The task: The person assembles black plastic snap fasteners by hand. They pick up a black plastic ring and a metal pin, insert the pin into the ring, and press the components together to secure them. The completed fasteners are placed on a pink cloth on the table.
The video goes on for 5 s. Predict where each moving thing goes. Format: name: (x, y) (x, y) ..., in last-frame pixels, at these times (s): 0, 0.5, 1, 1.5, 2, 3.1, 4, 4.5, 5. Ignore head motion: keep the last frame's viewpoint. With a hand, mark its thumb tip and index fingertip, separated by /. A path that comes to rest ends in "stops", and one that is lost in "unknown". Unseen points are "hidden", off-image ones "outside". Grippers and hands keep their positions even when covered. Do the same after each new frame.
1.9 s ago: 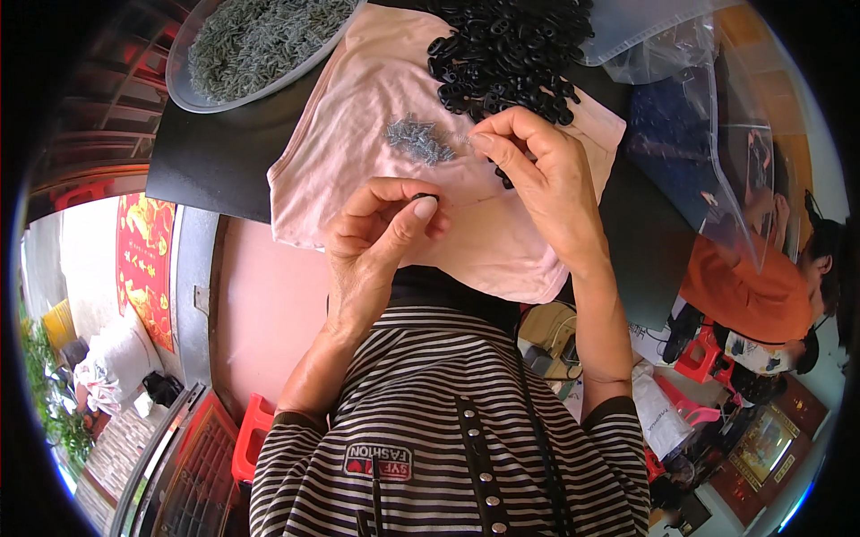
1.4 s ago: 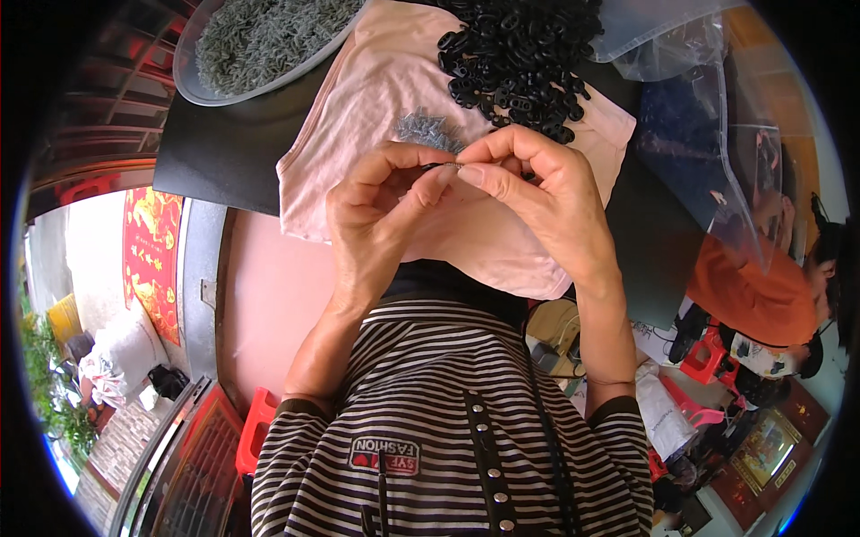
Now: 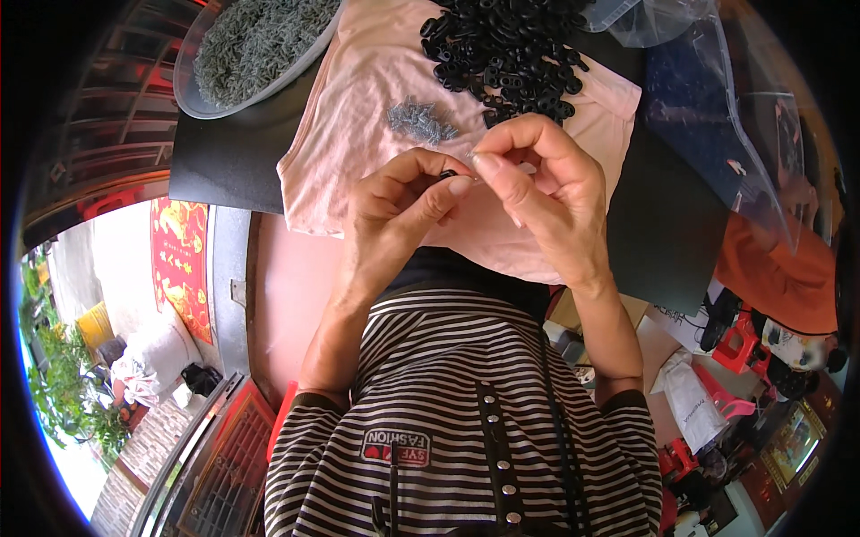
black plastic ring insert: (447, 175) (424, 157) (449, 174) (466, 177) (480, 178) (506, 192) (535, 166) (522, 156) (513, 152)
small metal spring pin: (473, 160) (472, 164) (471, 168) (478, 176) (490, 180) (518, 192) (548, 166) (545, 164) (542, 162)
black oval plastic fastener shell: hidden hidden hidden hidden hidden (557, 122) (566, 154) (555, 153) (559, 159)
left hand: (459, 183)/(458, 171) (423, 165)/(430, 149) (438, 174)/(455, 167) (455, 180)/(469, 173) (473, 182)/(483, 178) (499, 191)/(512, 185) (531, 173)/(538, 162) (520, 162)/(529, 154) (513, 160)/(520, 142)
right hand: (482, 170)/(484, 156) (488, 183)/(492, 173) (493, 172)/(490, 158) (494, 185)/(495, 170) (504, 189)/(505, 174) (555, 134)/(570, 117) (585, 168)/(578, 141) (563, 181)/(568, 141) (565, 176)/(575, 149)

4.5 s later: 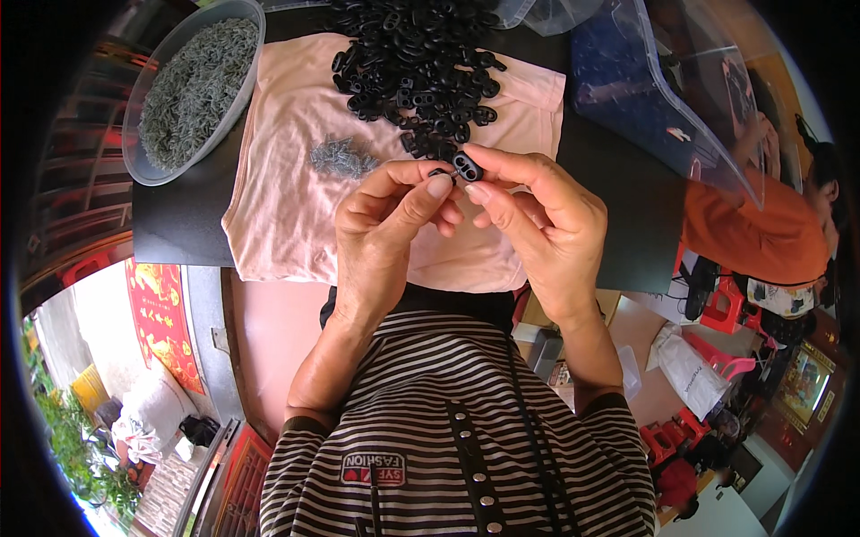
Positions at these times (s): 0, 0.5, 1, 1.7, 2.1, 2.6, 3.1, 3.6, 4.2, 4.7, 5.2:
black plastic ring insert: (438, 175) (426, 173) (438, 177) (439, 185) (434, 183) (435, 186) (436, 183) (437, 186) (439, 178) (462, 189) (470, 222)
black oval plastic fastener shell: (466, 166) (474, 171) (478, 173) (463, 179) (466, 179) (461, 184) (454, 180) (450, 183) (448, 179) (470, 196) (473, 225)
left hand: (435, 182)/(446, 171) (426, 182)/(433, 162) (437, 185)/(448, 172) (442, 198)/(443, 181) (437, 196)/(438, 178) (435, 199)/(440, 181) (435, 198)/(440, 174) (435, 202)/(443, 180) (419, 182)/(442, 176) (445, 215)/(450, 169) (457, 241)/(453, 215)
right hand: (480, 193)/(477, 151) (484, 186)/(487, 157) (494, 181)/(492, 147) (484, 187)/(473, 161) (483, 189)/(476, 157) (478, 193)/(471, 163) (476, 191)/(467, 161) (474, 196)/(466, 166) (458, 199)/(467, 163) (473, 220)/(484, 177) (482, 239)/(483, 206)

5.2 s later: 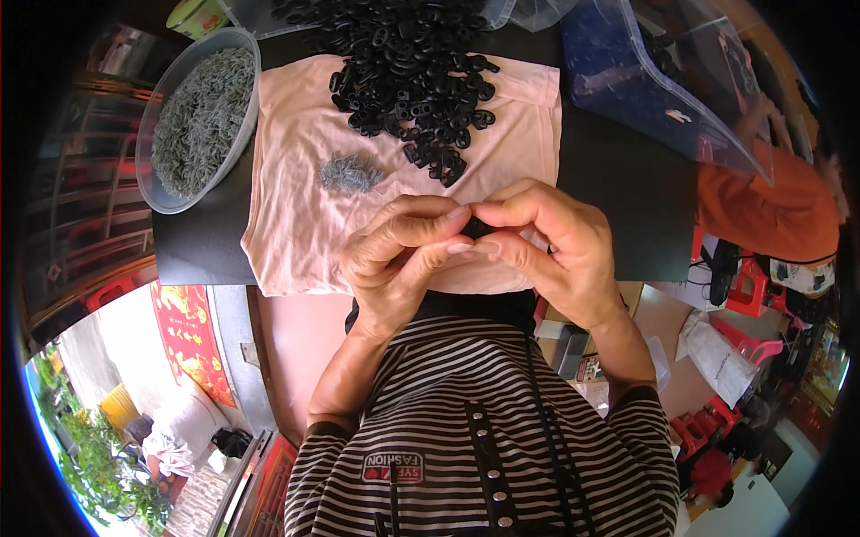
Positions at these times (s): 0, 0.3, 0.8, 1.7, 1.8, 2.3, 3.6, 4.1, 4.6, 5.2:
black plastic ring insert: (474, 227) (482, 213) (718, 75) hidden hidden hidden hidden hidden hidden hidden
black oval plastic fastener shell: (477, 230) (484, 214) (718, 76) hidden hidden hidden hidden hidden hidden hidden
black plastic ring insert: hidden hidden hidden (478, 152) (467, 199) (409, 248) (389, 237) (408, 222) (419, 218) (430, 215)
small metal spring pin: hidden hidden hidden hidden hidden hidden (396, 194) (412, 219) (424, 215) (437, 212)
left hand: (464, 246)/(458, 221) (465, 232)/(462, 195) (474, 224)/(485, 204) (461, 210)/(477, 194) (445, 213)/(470, 203) (406, 252)/(413, 235) (379, 242)/(394, 229) (395, 227)/(410, 212) (414, 224)/(425, 214) (425, 219)/(435, 211)
right hand: (487, 243)/(484, 210) (494, 225)/(494, 195) (704, 86)/(722, 70) (497, 165)/(486, 148) (488, 200)/(474, 179) (425, 213)/(420, 200) (412, 198)/(415, 192) (428, 213)/(422, 204) (439, 219)/(432, 208) (453, 216)/(447, 206)

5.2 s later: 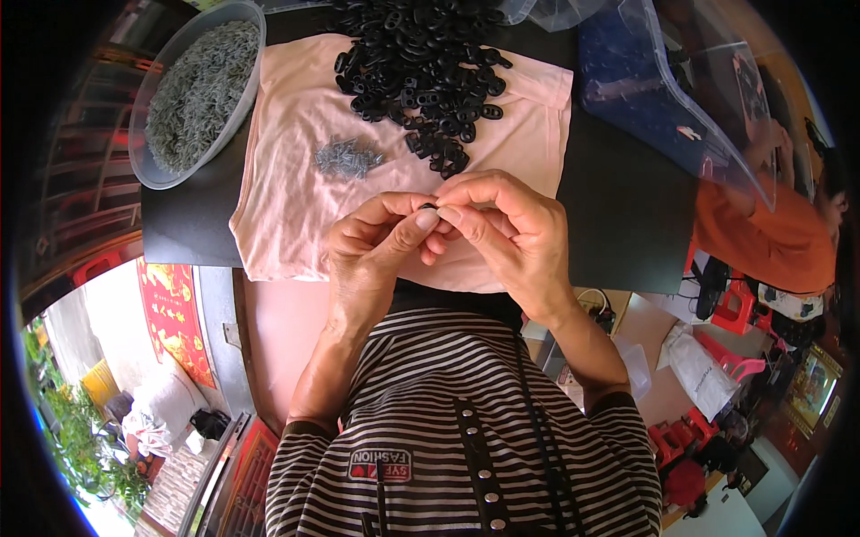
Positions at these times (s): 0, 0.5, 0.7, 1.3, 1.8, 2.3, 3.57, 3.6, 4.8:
black plastic ring insert: (429, 208) (428, 216) (429, 217) (427, 215) (426, 213) (446, 186) (443, 181) (443, 179) (477, 231)
small metal spring pin: (437, 205) (441, 212) (441, 213) (441, 213) (440, 210) (461, 184) hidden hidden hidden
black oval plastic fastener shell: hidden (484, 116) (472, 117) (484, 140) (489, 143) (482, 177) (456, 181) (456, 179) (482, 233)
left hand: (423, 211)/(434, 204) (423, 215)/(432, 210) (426, 216)/(432, 210) (424, 216)/(431, 212) (424, 213)/(431, 210) (445, 193)/(448, 182) (437, 194)/(449, 173) (437, 190)/(450, 170) (463, 248)/(461, 224)
right hand: (453, 211)/(448, 200) (493, 132)/(494, 108) (482, 129)/(480, 109) (506, 149)/(520, 133) (487, 162)/(495, 131) (490, 197)/(480, 155) (471, 199)/(461, 162) (472, 195)/(462, 158) (487, 249)/(490, 218)

